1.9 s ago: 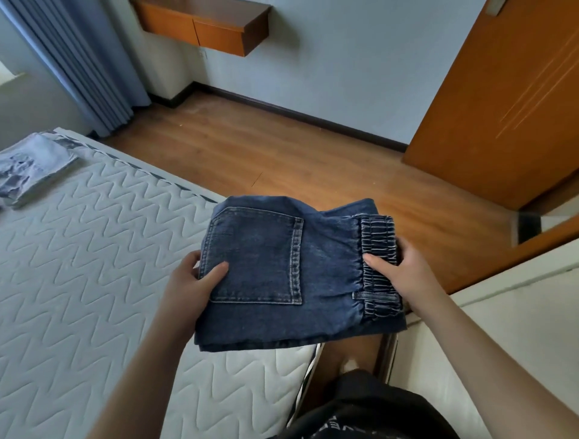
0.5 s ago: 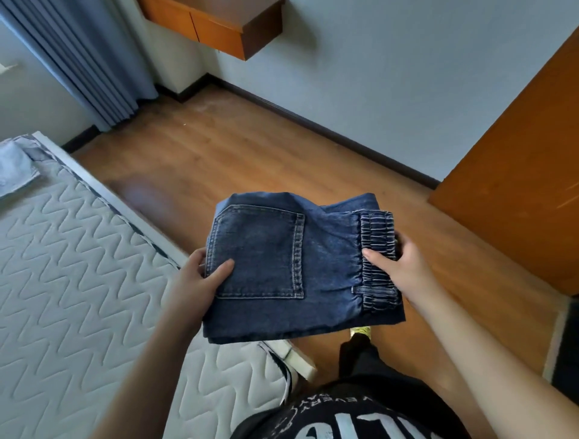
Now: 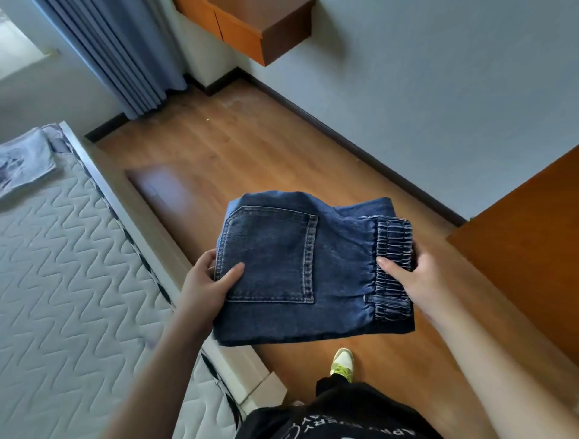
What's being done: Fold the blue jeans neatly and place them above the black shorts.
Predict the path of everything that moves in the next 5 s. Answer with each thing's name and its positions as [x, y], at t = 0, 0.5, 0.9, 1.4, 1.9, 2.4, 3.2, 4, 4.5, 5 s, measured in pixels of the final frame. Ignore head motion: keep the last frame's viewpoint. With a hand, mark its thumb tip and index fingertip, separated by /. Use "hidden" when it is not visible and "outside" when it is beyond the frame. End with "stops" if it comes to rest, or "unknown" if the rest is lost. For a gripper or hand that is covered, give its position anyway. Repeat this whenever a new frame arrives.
folded blue jeans: [314, 269] [236, 211] [161, 152] [144, 75] [78, 39] [19, 28] outside outside outside outside
left hand: [244, 265]/[236, 253] [178, 231]/[172, 226] [115, 176]/[111, 174] [106, 106]/[101, 106] [38, 64]/[37, 72] outside outside outside outside outside
right hand: [375, 259]/[386, 244] [293, 188]/[298, 172] [216, 136]/[220, 124] [186, 67]/[190, 59] [120, 36]/[118, 26] [61, 23]/[59, 14] [27, 3]/outside outside outside outside

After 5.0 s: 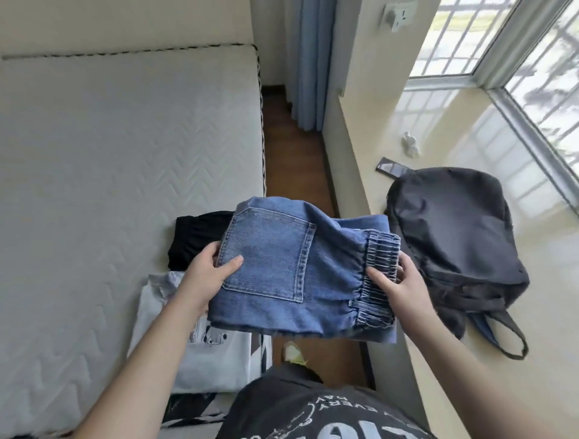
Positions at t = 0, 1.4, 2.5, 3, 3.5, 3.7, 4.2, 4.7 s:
folded blue jeans: [306, 272] [225, 156] [219, 187] stops
folded black shorts: [201, 240] [201, 240] [201, 240] [201, 240] [210, 235] [206, 213] [211, 175] [215, 187]
left hand: [244, 259]/[237, 247] [183, 163]/[174, 154] [185, 192]/[176, 194] [176, 222]/[175, 232] [191, 234]/[182, 231] [181, 213]/[174, 209] [189, 167]/[181, 167] [192, 177]/[178, 189]
right hand: [367, 270]/[380, 251] [258, 144]/[266, 140] [242, 181]/[250, 179] [236, 212]/[247, 216] [232, 223]/[232, 220] [231, 206]/[231, 203] [232, 165]/[236, 168] [235, 174]/[253, 177]

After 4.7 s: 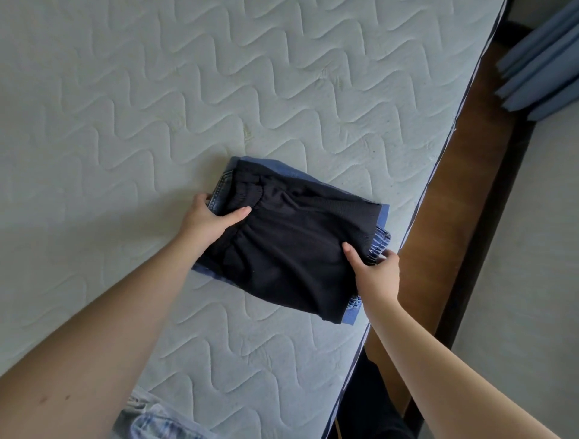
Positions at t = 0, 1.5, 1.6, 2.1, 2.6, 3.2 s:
folded blue jeans: [297, 234] [241, 363] [242, 365] stops
folded black shorts: [291, 240] [235, 360] [236, 362] stops
left hand: [251, 208]/[220, 201] [186, 358]/[166, 316] [185, 350]/[149, 309] [248, 389]/[235, 337] [256, 382]/[237, 334] [256, 381]/[239, 332]
right hand: [344, 243]/[376, 249] [291, 397]/[329, 382] [297, 394]/[341, 376] [256, 408]/[289, 351] [261, 413]/[300, 341] [246, 419]/[287, 371]

